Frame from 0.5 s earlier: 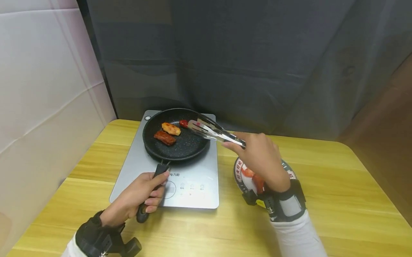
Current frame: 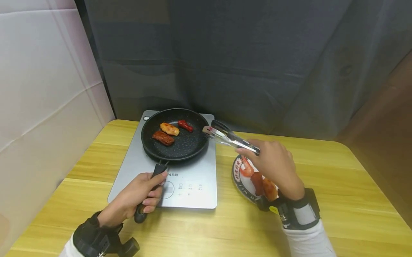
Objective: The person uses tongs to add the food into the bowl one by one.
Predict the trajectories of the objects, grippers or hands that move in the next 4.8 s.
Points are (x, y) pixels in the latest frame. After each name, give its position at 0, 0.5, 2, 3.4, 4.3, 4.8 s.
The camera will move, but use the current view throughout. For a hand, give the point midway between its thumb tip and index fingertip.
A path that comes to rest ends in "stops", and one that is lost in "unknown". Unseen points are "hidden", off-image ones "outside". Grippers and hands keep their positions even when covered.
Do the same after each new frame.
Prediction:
metal tongs: (230, 138) (249, 149) (284, 180) (295, 187) (289, 177) (282, 170)
orange chicken wing: (270, 189) (270, 189) (270, 189) (275, 184) (271, 170) (263, 162)
right hand: (246, 149) (267, 161) (305, 195) (315, 202) (310, 191) (304, 183)

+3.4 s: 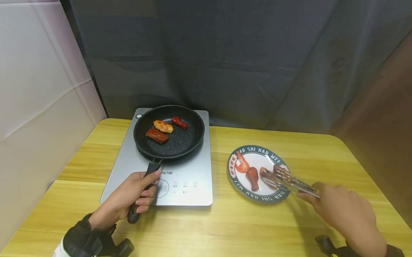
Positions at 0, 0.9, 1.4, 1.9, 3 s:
metal tongs: (290, 181) (284, 172) (277, 165) (258, 154) (205, 141)
orange chicken wing: (270, 179) (266, 165) (258, 158) (238, 146) (184, 136)
right hand: (310, 196) (305, 186) (299, 178) (278, 162) (230, 149)

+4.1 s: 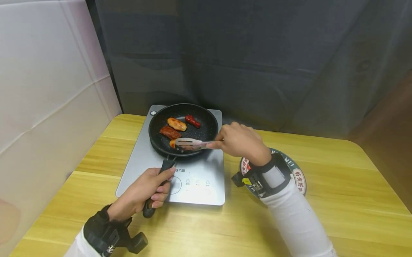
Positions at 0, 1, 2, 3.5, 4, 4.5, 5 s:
metal tongs: (196, 144) (195, 145) (199, 142) (224, 135) (252, 144) (278, 165) (288, 182)
right hand: (216, 148) (214, 148) (217, 144) (242, 144) (269, 153) (296, 178) (308, 195)

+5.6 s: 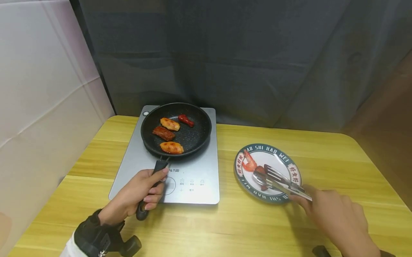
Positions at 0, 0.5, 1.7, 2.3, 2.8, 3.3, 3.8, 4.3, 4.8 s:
metal tongs: (282, 184) (284, 182) (281, 180) (281, 176) (280, 172) (274, 163) (265, 155) (256, 149) (243, 142)
red-brown chicken drumstick: (261, 177) (262, 177) (260, 176) (258, 173) (257, 168) (251, 159) (240, 151) (232, 144) (219, 139)
right hand: (300, 193) (302, 194) (299, 192) (298, 186) (298, 182) (294, 170) (285, 163) (277, 156) (262, 150)

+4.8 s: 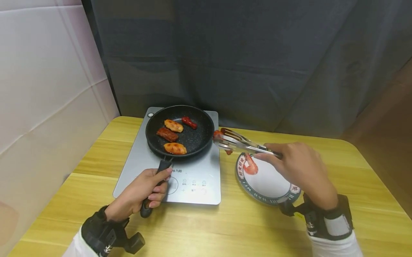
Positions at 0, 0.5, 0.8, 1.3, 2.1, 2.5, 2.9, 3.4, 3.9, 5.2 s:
metal tongs: (245, 144) (232, 139) (227, 135) (214, 132) (203, 135) (204, 135) (202, 135) (200, 135) (200, 135) (215, 131)
red-brown chicken drumstick: (221, 141) (210, 137) (205, 132) (195, 131) (188, 137) (188, 139) stops
right hand: (263, 152) (250, 146) (245, 141) (231, 136) (220, 138) (220, 139) (218, 141) (218, 142) (217, 140) (232, 139)

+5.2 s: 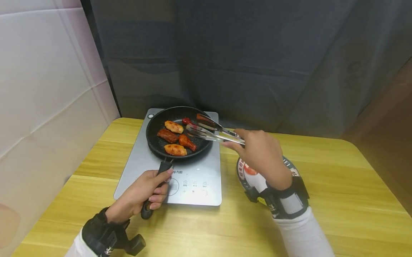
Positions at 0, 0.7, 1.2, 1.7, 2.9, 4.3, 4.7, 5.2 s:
metal tongs: (215, 132) (236, 136) (248, 143) (261, 152) (272, 162) (271, 160) (270, 161) (265, 158)
pink shrimp: (250, 170) (250, 170) (250, 170) (250, 170) (250, 170) (254, 165) (251, 164) (245, 162)
right hand: (233, 140) (253, 146) (265, 152) (277, 160) (290, 171) (289, 172) (287, 170) (283, 166)

